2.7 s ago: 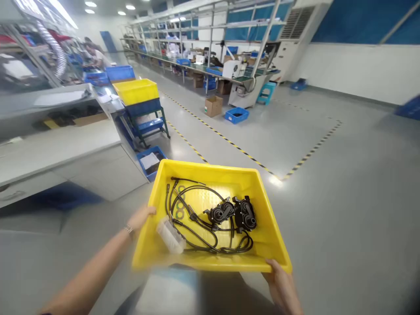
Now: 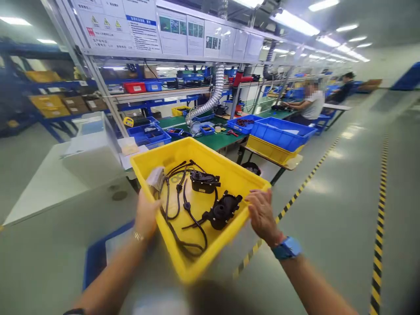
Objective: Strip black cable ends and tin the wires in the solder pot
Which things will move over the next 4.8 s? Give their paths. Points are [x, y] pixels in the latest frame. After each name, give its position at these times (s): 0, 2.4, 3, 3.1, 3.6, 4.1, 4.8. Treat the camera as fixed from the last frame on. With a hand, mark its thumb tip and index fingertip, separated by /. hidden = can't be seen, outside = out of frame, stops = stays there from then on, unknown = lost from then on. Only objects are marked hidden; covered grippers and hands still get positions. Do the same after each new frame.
yellow plastic bin with cables and parts: [197, 201] [204, 167] stops
black cable with stripped wire ends: [187, 245] [187, 245] [187, 245] [187, 245] [187, 245] [204, 186] [203, 179]
left hand: [163, 198]/[154, 182] [196, 158]/[181, 161] [220, 176]/[217, 183] [202, 181]/[196, 190] [192, 188]/[187, 188] [184, 195]/[183, 198] [202, 159]/[190, 159]

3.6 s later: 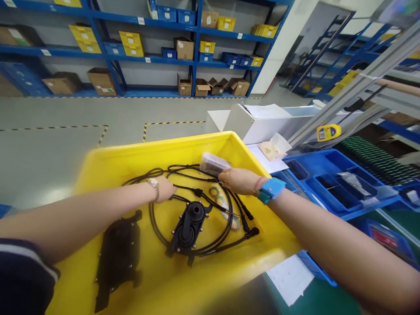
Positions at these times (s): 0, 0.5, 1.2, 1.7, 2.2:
black cable with stripped wire ends: [207, 249] [210, 251] [208, 247] [203, 250] [185, 257]
black plastic pump housing: [189, 227] [189, 227] [189, 230] [182, 230] [177, 189]
left hand: [165, 197]/[171, 193] [154, 180]/[157, 181] [192, 227]/[207, 207] [193, 226]/[203, 210] [184, 177]/[192, 169]
right hand: [225, 184]/[225, 185] [218, 190]/[224, 192] [235, 163]/[236, 170] [219, 189]/[217, 193] [229, 251]/[228, 248]

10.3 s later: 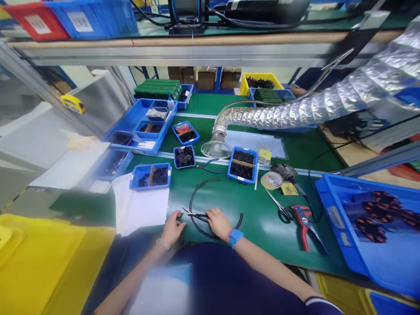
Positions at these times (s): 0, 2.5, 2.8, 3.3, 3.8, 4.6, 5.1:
black cable with stripped wire ends: [200, 229] [204, 224] [200, 219] [201, 223] [200, 222] [198, 222] [205, 229]
clear plastic bag with yellow label: [265, 157] [275, 149] [213, 185] [206, 187] [201, 185] stops
left hand: [183, 223]/[182, 212] [177, 203]/[178, 198] [197, 202]/[199, 202] [210, 206]/[209, 203] [191, 199]/[191, 202] [187, 204]/[186, 204] [185, 202]/[184, 203]
right hand: [209, 218]/[206, 215] [275, 150]/[276, 152] [217, 187]/[219, 188] [215, 201]/[216, 206] [206, 204]/[208, 204] [198, 201]/[201, 202] [231, 197]/[234, 201]

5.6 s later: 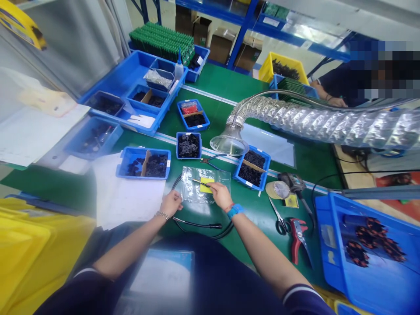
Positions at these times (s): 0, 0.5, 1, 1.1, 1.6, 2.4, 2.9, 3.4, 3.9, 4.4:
small black connector: hidden hidden hidden hidden [177, 185] [189, 205] [191, 210] [195, 213] stops
left hand: [182, 198]/[179, 197] [182, 197]/[181, 196] [159, 168]/[161, 170] [163, 167]/[163, 169] [175, 185]/[177, 181] [188, 212]/[191, 200] [189, 217]/[194, 207] [193, 220]/[197, 210] [192, 222]/[196, 213] [193, 220]/[196, 209]
right hand: [212, 187]/[207, 185] [210, 186]/[207, 183] [212, 190]/[208, 186] [212, 195]/[208, 191] [217, 213]/[212, 207] [221, 227]/[213, 219] [227, 226]/[219, 221] [230, 227]/[222, 226] stops

